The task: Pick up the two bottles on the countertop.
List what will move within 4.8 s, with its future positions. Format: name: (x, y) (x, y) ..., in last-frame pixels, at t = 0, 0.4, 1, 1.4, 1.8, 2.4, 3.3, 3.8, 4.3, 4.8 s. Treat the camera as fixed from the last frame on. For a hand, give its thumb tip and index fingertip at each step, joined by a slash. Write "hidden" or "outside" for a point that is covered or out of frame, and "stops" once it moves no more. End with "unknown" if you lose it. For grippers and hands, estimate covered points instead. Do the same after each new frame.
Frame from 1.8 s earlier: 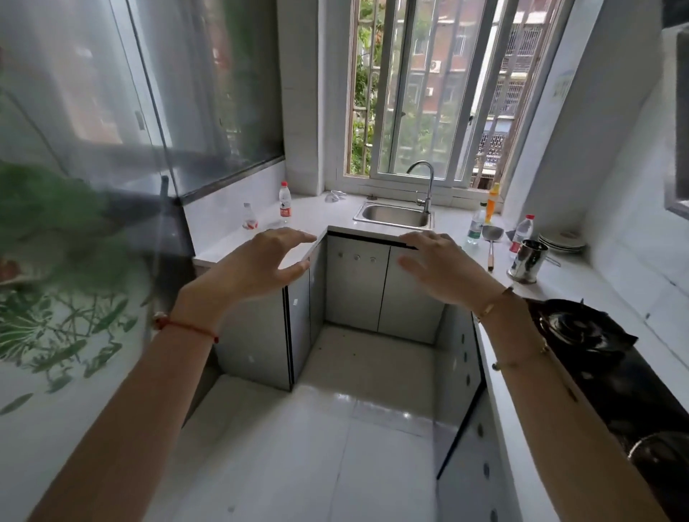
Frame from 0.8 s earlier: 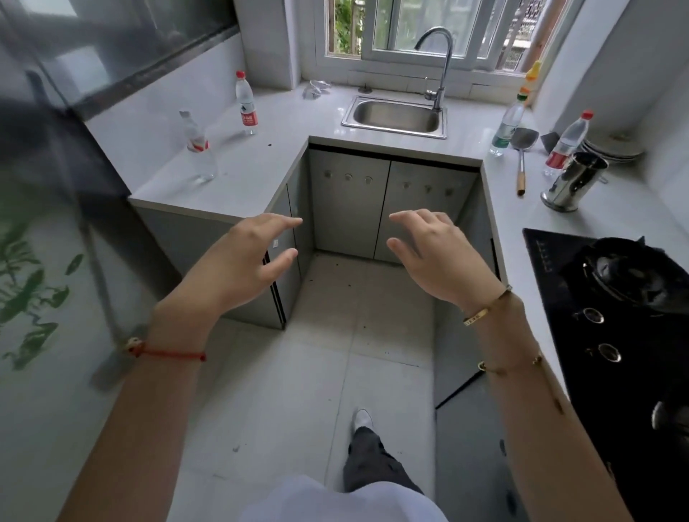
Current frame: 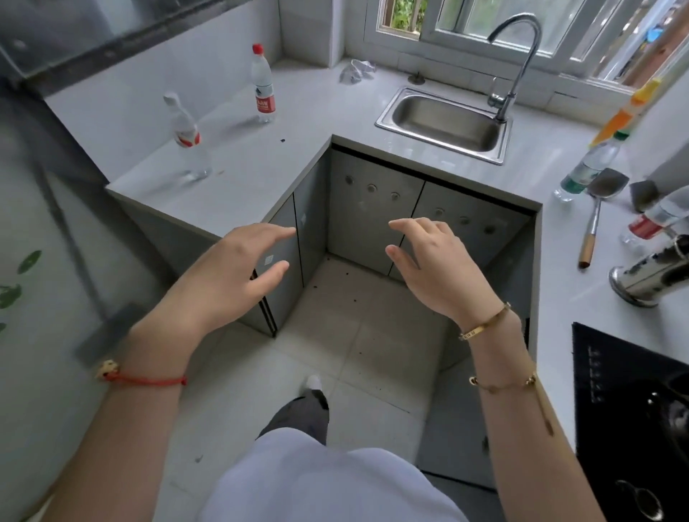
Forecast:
clear water bottle with white cap: (188, 139) (188, 139) (188, 139) (188, 139) (188, 139) (188, 139) (194, 132) (221, 115) (232, 113) (237, 126)
water bottle with red cap and red label: (263, 86) (263, 86) (263, 86) (263, 86) (263, 86) (263, 86) (263, 86) (263, 89) (263, 92) (268, 105)
left hand: (285, 263)/(295, 228) (288, 183)/(294, 160) (250, 118)/(251, 100) (225, 113)/(220, 96) (225, 90)/(213, 76) (210, 86)/(197, 72) (187, 102)/(193, 91) (209, 84)/(215, 74) (225, 81)/(227, 71) (233, 96)/(235, 82)
right hand: (391, 245)/(394, 222) (363, 171)/(365, 158) (300, 99)/(299, 92) (266, 86)/(262, 81) (253, 64)/(246, 61) (252, 61)/(243, 61) (242, 47)/(236, 47) (256, 48)/(253, 44) (262, 57)/(256, 52) (265, 67)/(255, 60)

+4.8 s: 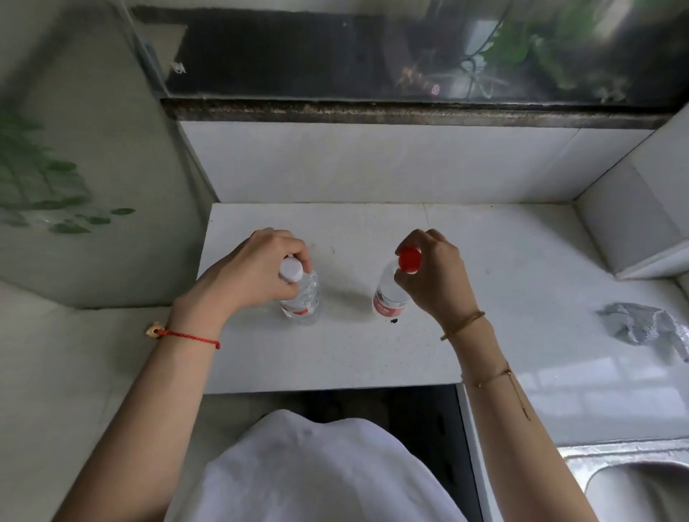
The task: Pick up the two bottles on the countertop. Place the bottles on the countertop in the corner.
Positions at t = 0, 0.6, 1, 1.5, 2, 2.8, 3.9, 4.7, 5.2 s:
clear water bottle with white cap: (298, 294) (184, 406) outside outside outside outside hidden hidden hidden
water bottle with red cap and red label: (394, 288) (282, 340) (164, 411) outside outside outside hidden hidden hidden
left hand: (287, 284)/(305, 274) (151, 413)/(164, 389) outside outside outside unknown
right hand: (403, 272)/(401, 252) (259, 345)/(244, 323) (89, 447)/(64, 435) outside outside outside unknown

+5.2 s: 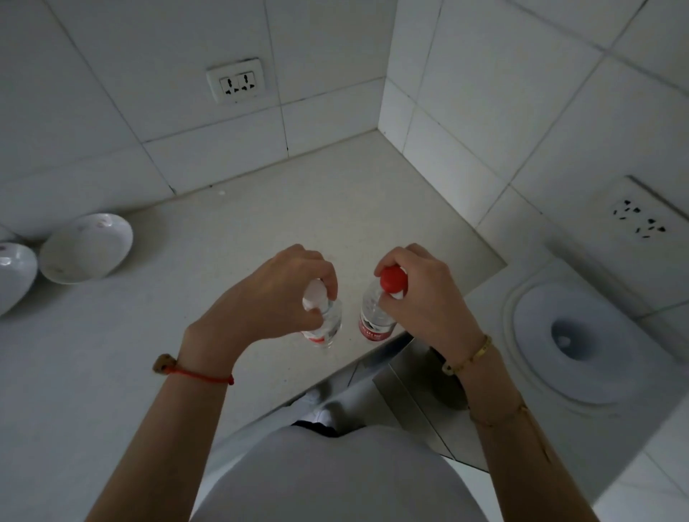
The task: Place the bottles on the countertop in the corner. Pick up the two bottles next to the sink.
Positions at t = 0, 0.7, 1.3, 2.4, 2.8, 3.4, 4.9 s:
clear water bottle with white cap: (323, 319) (309, 219) (342, 146) (363, 109) stops
water bottle with red cap and red label: (379, 309) (370, 217) (383, 135) (381, 104) stops
left hand: (323, 315)/(333, 297) (305, 201)/(314, 180) (342, 124)/(349, 103) (365, 84)/(371, 63) (363, 77)/(373, 64) (359, 85)/(358, 65) (134, 438)/(127, 395)
right hand: (376, 298)/(378, 269) (376, 192)/(369, 173) (388, 107)/(383, 92) (391, 76)/(385, 67) (387, 78)/(384, 58) (390, 72)/(387, 60) (236, 320)/(226, 297)

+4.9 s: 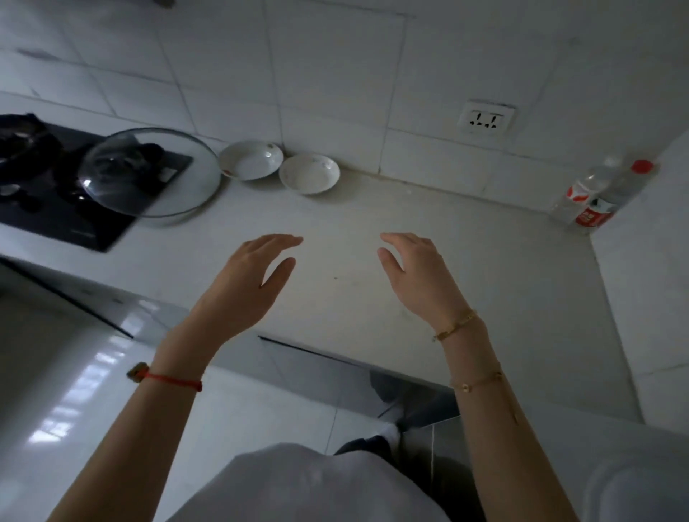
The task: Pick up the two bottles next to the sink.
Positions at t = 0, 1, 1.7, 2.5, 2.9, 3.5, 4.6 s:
left hand: (291, 260)/(302, 240) outside outside outside outside outside outside
right hand: (382, 249)/(384, 235) outside outside outside outside outside outside

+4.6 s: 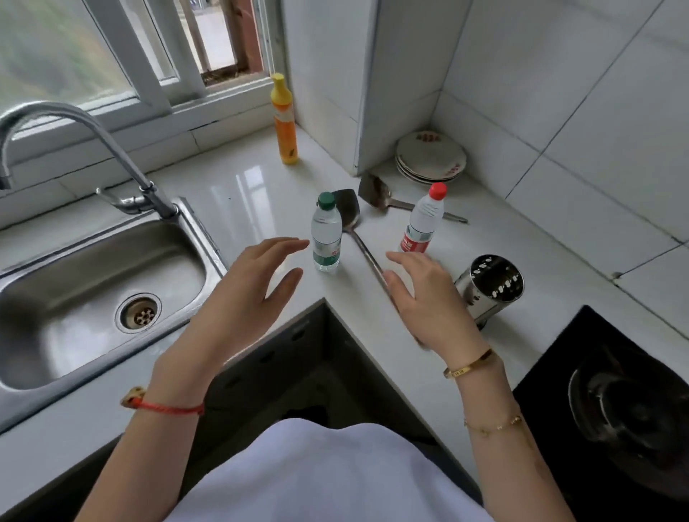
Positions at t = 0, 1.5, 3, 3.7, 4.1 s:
water bottle with green cap and green label: (326, 234) (328, 237) (363, 300) (378, 434) outside
water bottle with red cap and red label: (423, 223) (420, 224) (438, 327) outside outside
left hand: (299, 270)/(309, 241) (320, 209)/(340, 199) (365, 288)/(387, 276) (369, 437)/(405, 459) outside
right hand: (387, 272)/(387, 254) (430, 193)/(431, 187) (456, 315)/(459, 296) outside outside

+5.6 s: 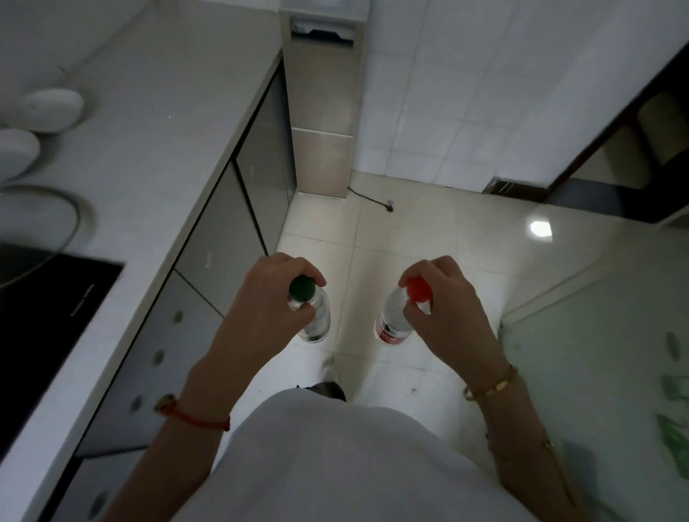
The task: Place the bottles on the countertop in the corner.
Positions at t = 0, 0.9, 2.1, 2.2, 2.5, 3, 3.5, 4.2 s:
water bottle with green cap and green label: (311, 312) (345, 116) outside outside outside outside outside outside
water bottle with red cap and red label: (398, 315) (391, 121) (301, 2) outside outside outside outside outside
left hand: (307, 307)/(320, 285) (346, 112)/(346, 98) outside outside outside outside outside outside
right hand: (408, 302)/(403, 283) (397, 111)/(396, 99) outside outside outside outside outside outside

